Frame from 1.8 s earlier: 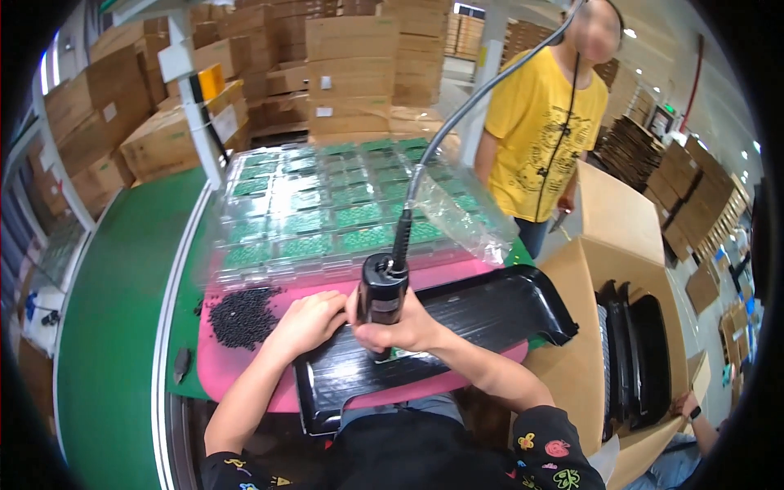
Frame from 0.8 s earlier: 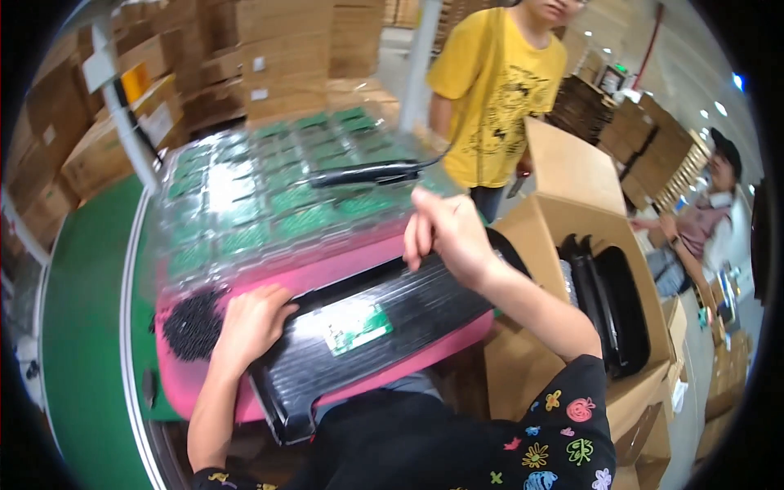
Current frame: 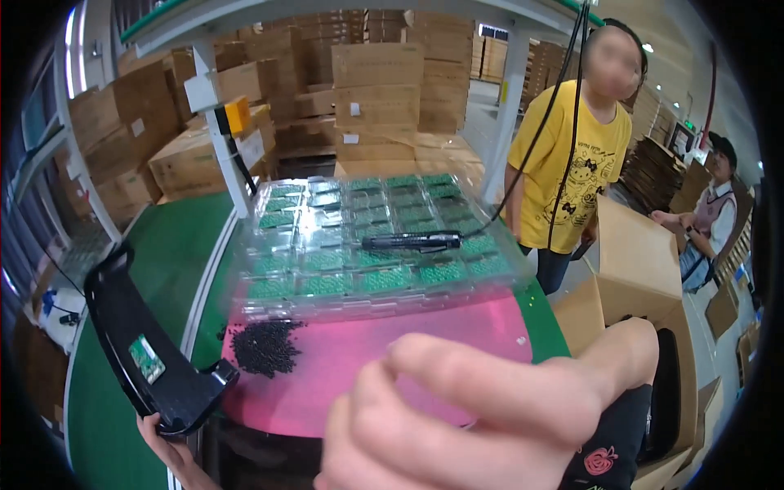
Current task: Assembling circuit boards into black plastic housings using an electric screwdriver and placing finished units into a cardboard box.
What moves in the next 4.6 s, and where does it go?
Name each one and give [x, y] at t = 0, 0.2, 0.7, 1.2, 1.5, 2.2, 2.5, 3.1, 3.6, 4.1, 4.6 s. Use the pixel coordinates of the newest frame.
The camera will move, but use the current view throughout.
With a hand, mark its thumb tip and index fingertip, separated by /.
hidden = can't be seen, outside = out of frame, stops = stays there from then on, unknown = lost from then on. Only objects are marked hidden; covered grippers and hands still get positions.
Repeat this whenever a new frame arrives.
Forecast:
black plastic housing with circuit board: [141, 349] [127, 379] [137, 425] stops
black plastic housing: hidden hidden hidden [637, 334] [637, 334] [614, 376] [652, 362] [459, 371] [467, 359] [474, 349] [470, 349]
left hand: [153, 416]/[140, 396] [134, 418]/[138, 411] [115, 402]/[107, 410] [202, 332]/[199, 313] [311, 334]/[309, 311] [374, 336]/[379, 325] [380, 350]/[379, 329] [386, 329]/[383, 310] [239, 238]/[254, 212] [232, 229]/[250, 206] [245, 199]/[248, 169]
right hand: [414, 447]/[459, 429] [356, 415]/[375, 384] [471, 441]/[474, 418] [555, 341]/[566, 343] [624, 348]/[642, 332] [595, 389]/[608, 378] [672, 374]/[680, 363] [488, 335]/[506, 328] [423, 331]/[434, 324] [421, 330]/[433, 322] [416, 325]/[430, 317]

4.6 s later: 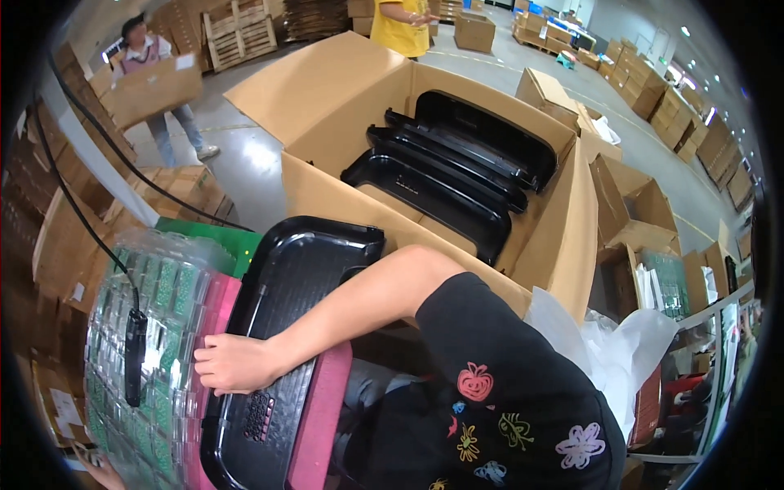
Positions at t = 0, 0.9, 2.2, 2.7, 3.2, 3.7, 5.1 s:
black electric screwdriver: [135, 355] [135, 355] [135, 355] [131, 354] hidden hidden [97, 373]
black plastic housing: [276, 349] [245, 453] [288, 368] [274, 337] [302, 375] stops
green circuit board: hidden [212, 413] [259, 420] [257, 423] hidden hidden [258, 422]
left hand: [97, 452]/[72, 436] [230, 452]/[186, 420] [271, 462]/[240, 436] [265, 452]/[230, 427] [238, 449]/[208, 428] outside [140, 453]/[130, 446]
right hand: [222, 398]/[217, 380] [243, 398]/[195, 374] [207, 406]/[184, 376] [126, 388]/[117, 355] [90, 411]/[72, 385] unknown

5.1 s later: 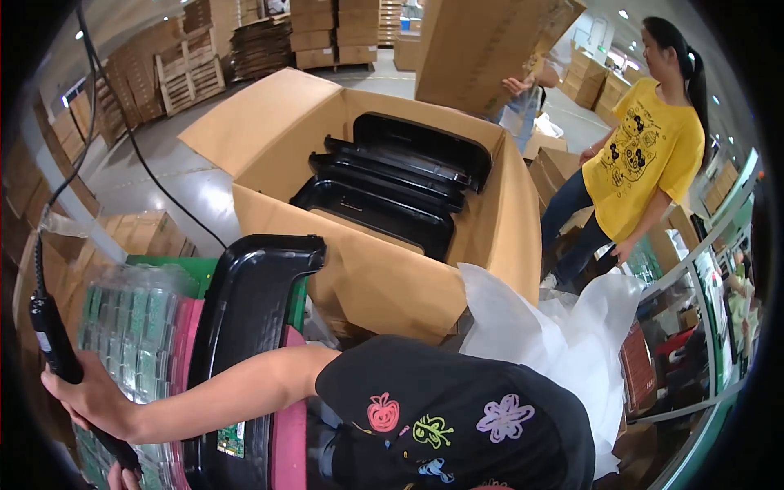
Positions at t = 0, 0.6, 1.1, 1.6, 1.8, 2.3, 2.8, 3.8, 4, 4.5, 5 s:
black electric screwdriver: [80, 386] [81, 402] [143, 387] [165, 406] [172, 410] [157, 359] [135, 380] [93, 381] [90, 390] [99, 399] [106, 384]
left hand: [126, 471]/[117, 465] [149, 462]/[151, 448] [172, 451]/[174, 446] [191, 451]/[181, 443] [203, 451]/[190, 446] [240, 455]/[229, 450] [242, 464]/[231, 459] [202, 450]/[203, 453] [194, 461]/[196, 460] [190, 459]/[179, 455] [185, 463]/[179, 455]
right hand: [47, 366]/[63, 385] [53, 378]/[52, 400] [81, 378]/[69, 374] [121, 421]/[93, 403] [131, 416]/[104, 406] [136, 356]/[140, 365] [145, 417]/[146, 400] [110, 443]/[104, 422] [101, 445]/[102, 428] [106, 446]/[109, 432] [104, 426]/[113, 419]

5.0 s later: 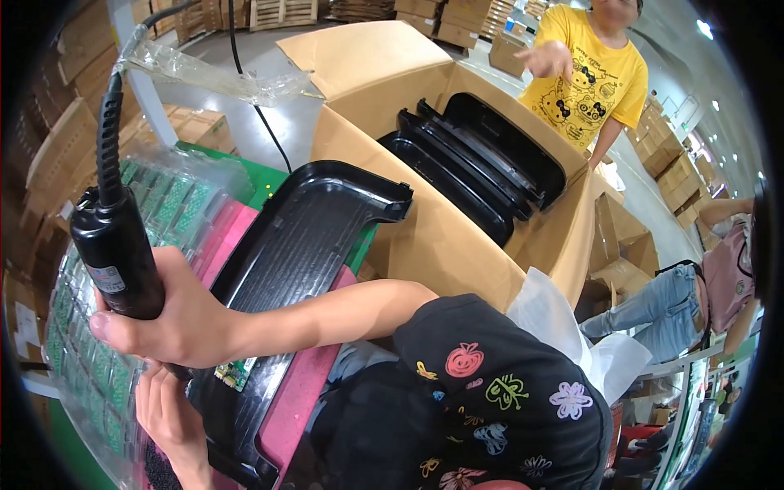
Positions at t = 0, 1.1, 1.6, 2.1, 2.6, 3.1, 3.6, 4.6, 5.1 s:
black electric screwdriver: [126, 272] [245, 258] [227, 274] [209, 310] [180, 322] [181, 308] [168, 313] [196, 328] [204, 330]
black plastic housing: [276, 306] [276, 306] [276, 306] [276, 306] [276, 306] [276, 336] [268, 344] [235, 388] [227, 390]
green circuit board: [236, 370] [240, 357] [241, 353] [240, 363] stops
left hand: [173, 381]/[172, 371] [239, 393]/[230, 386] [237, 390]/[227, 380] [214, 372]/[206, 364] [192, 367]/[181, 356] [176, 366]/[167, 363] [185, 371]/[181, 360] [204, 375]/[200, 366] [185, 362]/[175, 348]
right hand: [98, 326]/[112, 318] [205, 255]/[194, 265] [191, 303]/[178, 296] [173, 267]/[138, 279] [129, 275]/[110, 293] [134, 315]/[133, 329] [132, 354]/[137, 354] [153, 313]/[137, 304] [157, 348]/[154, 349]

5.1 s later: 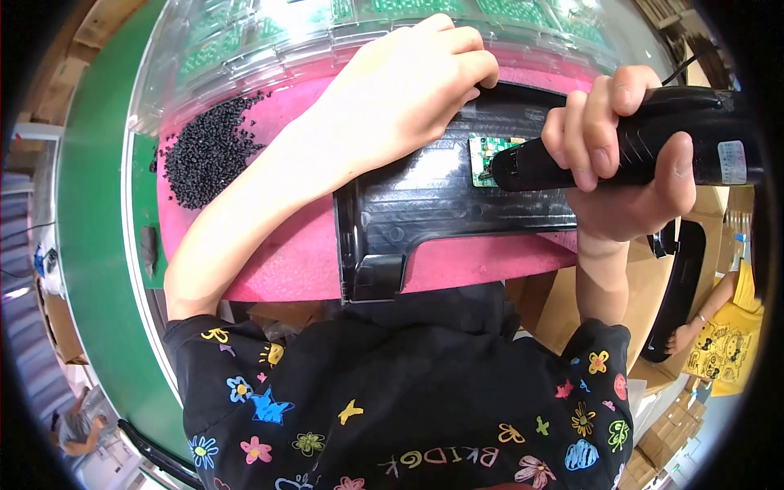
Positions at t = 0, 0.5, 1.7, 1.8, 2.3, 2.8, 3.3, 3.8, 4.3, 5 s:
black electric screwdriver: [619, 145] [612, 125] [601, 80] stops
black plastic housing: [505, 178] [505, 169] [542, 181] [550, 181] [561, 163] hidden hidden [35, 267] [76, 310] [76, 310]
green circuit board: [502, 160] [502, 160] [502, 160] [502, 160] [502, 160] [21, 212] [47, 270] [80, 317] [114, 353] [114, 353]
black plastic housing: hidden hidden [681, 246] [681, 246] [681, 246] [681, 246] [681, 246] [681, 246] [634, 246] [706, 230]
left hand: [473, 93]/[486, 74] [446, 86]/[454, 64] [420, 125]/[407, 111] [420, 127]/[408, 111] [429, 96]/[417, 80] [61, 298]/[50, 281] [79, 265]/[82, 254] [54, 238]/[52, 215] [325, 86]/[279, 32] [394, 66]/[399, 45]
right hand: [699, 150]/[613, 87] [620, 161]/[547, 92] unknown

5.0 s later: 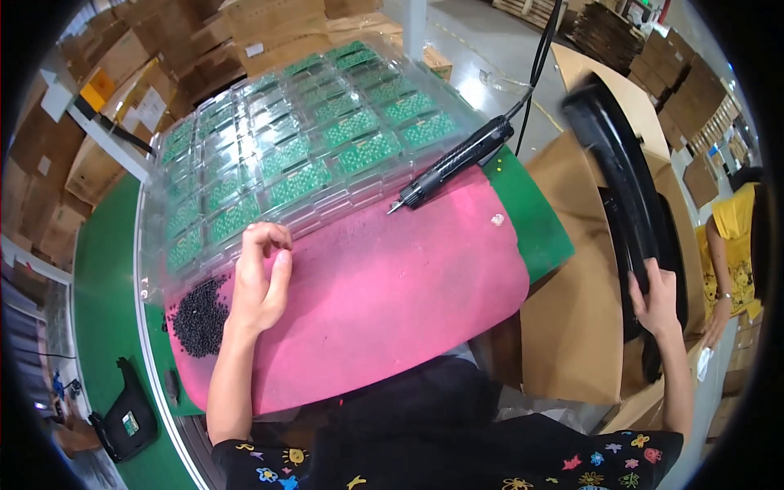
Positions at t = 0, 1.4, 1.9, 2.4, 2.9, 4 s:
black electric screwdriver: [454, 163] [454, 163] [454, 163] [454, 163] [454, 163] [417, 150]
black plastic housing: [631, 202] [401, 292] stops
green circuit board: hidden [294, 80] [346, 197] [388, 293] [386, 297] [385, 291]
left hand: [283, 253]/[279, 241] [284, 273]/[258, 238] [317, 258]/[289, 202] [353, 328]/[353, 282] [353, 331]/[353, 286] [232, 315]/[229, 309]
right hand: [628, 275]/[636, 271] [289, 94]/[277, 74] [370, 212]/[364, 136] [426, 299]/[409, 257] [424, 301]/[407, 260] [412, 130]/[422, 100]

